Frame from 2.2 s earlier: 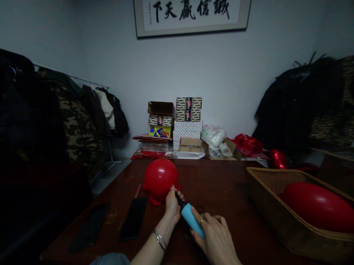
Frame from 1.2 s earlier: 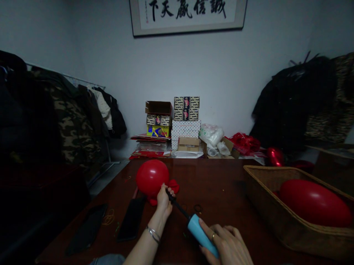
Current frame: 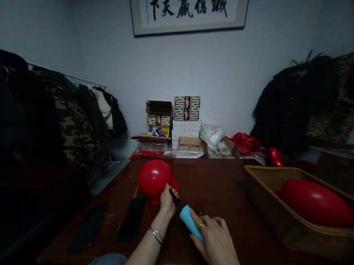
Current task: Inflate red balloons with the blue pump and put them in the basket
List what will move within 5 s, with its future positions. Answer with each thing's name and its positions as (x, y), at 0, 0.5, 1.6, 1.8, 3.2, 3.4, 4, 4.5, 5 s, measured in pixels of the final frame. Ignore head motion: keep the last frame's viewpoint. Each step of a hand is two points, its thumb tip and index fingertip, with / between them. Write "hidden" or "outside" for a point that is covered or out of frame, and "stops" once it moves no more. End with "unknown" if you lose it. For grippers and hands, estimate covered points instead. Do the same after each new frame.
red balloon: (155, 179) (151, 179) (158, 180) (155, 180) (158, 180) (159, 180) (169, 173) (201, 186) (191, 198)
blue hand pump: (192, 223) (203, 237) (191, 223) (192, 225) (224, 205) (226, 206) (231, 212) stops
left hand: (169, 182)/(170, 189) (165, 180)/(166, 186) (173, 185)/(174, 191) (172, 184)/(173, 190) (173, 186)/(175, 191) (173, 186)/(176, 190) (180, 185)/(184, 191) (190, 201)/(188, 211) (177, 189)/(176, 187)
right hand: (196, 234)/(191, 212) (209, 249)/(200, 223) (195, 233)/(191, 212) (196, 235)/(191, 215) (223, 207)/(224, 197) (225, 207)/(225, 197) (208, 198)/(208, 181) (192, 200)/(183, 189) (187, 201)/(184, 180)

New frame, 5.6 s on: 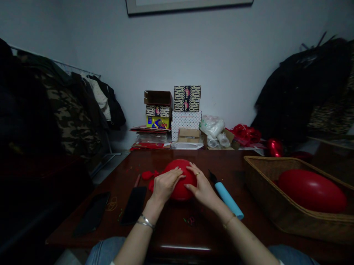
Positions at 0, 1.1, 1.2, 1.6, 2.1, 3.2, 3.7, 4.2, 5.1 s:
red balloon: (180, 180) (174, 191) (172, 192) (173, 192) (174, 193) stops
left hand: (180, 179)/(181, 176) (177, 178)/(179, 176) (178, 179)/(179, 176) (179, 181)/(181, 178) (180, 182)/(183, 180) (182, 185)/(186, 181) stops
right hand: (189, 184)/(186, 166) (193, 185)/(192, 173) (197, 190)/(194, 183) (200, 208)/(195, 206) (199, 209)/(196, 212) (193, 186)/(186, 183) (194, 186)/(186, 183) (192, 186)/(185, 182) (191, 186)/(189, 179)

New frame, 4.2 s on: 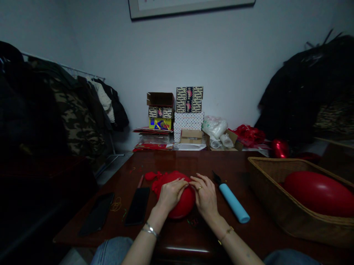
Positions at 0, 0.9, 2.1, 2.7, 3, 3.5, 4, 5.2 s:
right hand: (196, 187)/(189, 183) (194, 187)/(192, 180) (193, 188)/(188, 188) (193, 185)/(191, 182) (192, 187)/(188, 184) (194, 191)/(189, 195) (194, 184)/(191, 175) (188, 188)/(189, 180)

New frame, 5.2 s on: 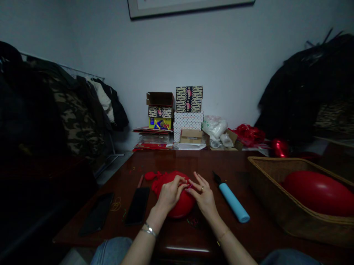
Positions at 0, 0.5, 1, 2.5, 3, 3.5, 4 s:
red balloon: (180, 196) (180, 196) (179, 198) (185, 198) (185, 204) (183, 207) (184, 211)
left hand: (185, 186)/(186, 182) (185, 184)/(184, 184) (182, 179)/(181, 181) (182, 191)/(184, 189) (184, 195)/(187, 195) (179, 186)/(181, 187) (184, 192)/(179, 196)
right hand: (188, 188)/(189, 180) (181, 188)/(181, 178) (180, 185)/(178, 182) (185, 191)/(177, 187) (182, 197)/(178, 200) (183, 199)/(178, 199) (186, 194)/(181, 192)

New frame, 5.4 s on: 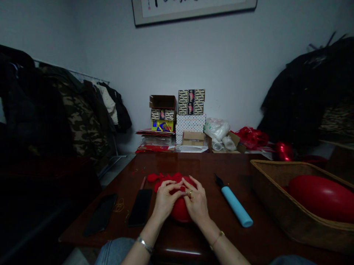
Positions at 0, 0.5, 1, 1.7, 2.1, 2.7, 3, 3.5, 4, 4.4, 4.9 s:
red balloon: (181, 204) (181, 210) (182, 215) (186, 217) (187, 217) (186, 217) (186, 216) (185, 211) (185, 211) (186, 208) (188, 204)
left hand: (184, 192)/(183, 186) (182, 191)/(187, 184) (183, 194)/(192, 190) (183, 194)/(188, 195) (184, 193)/(188, 192) (180, 189)/(183, 187) (180, 189)/(183, 187) (178, 186)/(180, 186) (179, 187)/(179, 180) (179, 193)/(184, 188) (177, 194)/(182, 191)
right hand: (184, 192)/(178, 189) (186, 191)/(183, 182) (186, 192)/(181, 189) (192, 196)/(191, 198) (192, 195)/(191, 199) (186, 189)/(179, 183) (187, 187)/(181, 180) (183, 187)/(184, 183) (180, 191)/(180, 193) (183, 190)/(184, 192) (183, 193)/(181, 194)

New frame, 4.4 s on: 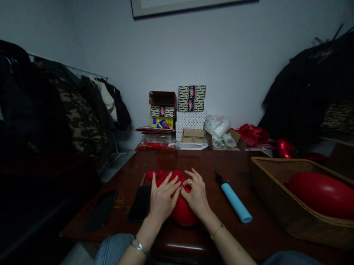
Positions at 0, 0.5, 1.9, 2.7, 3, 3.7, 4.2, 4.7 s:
red balloon: (185, 205) (188, 201) (184, 198) (181, 202) (182, 204) (191, 195) (209, 183) (228, 176)
left hand: (178, 190)/(184, 185) (177, 191)/(182, 188) (183, 189)/(180, 175) (172, 181)/(176, 180) (178, 183)/(181, 180) (180, 177)/(184, 176) (196, 178)/(200, 172) (217, 178)/(222, 175)
right hand: (183, 187)/(183, 189) (182, 189)/(181, 191) (183, 184)/(179, 185) (182, 184)/(180, 185) (178, 188)/(178, 184) (183, 204)/(192, 174) (202, 194)/(209, 172) (223, 187)/(232, 168)

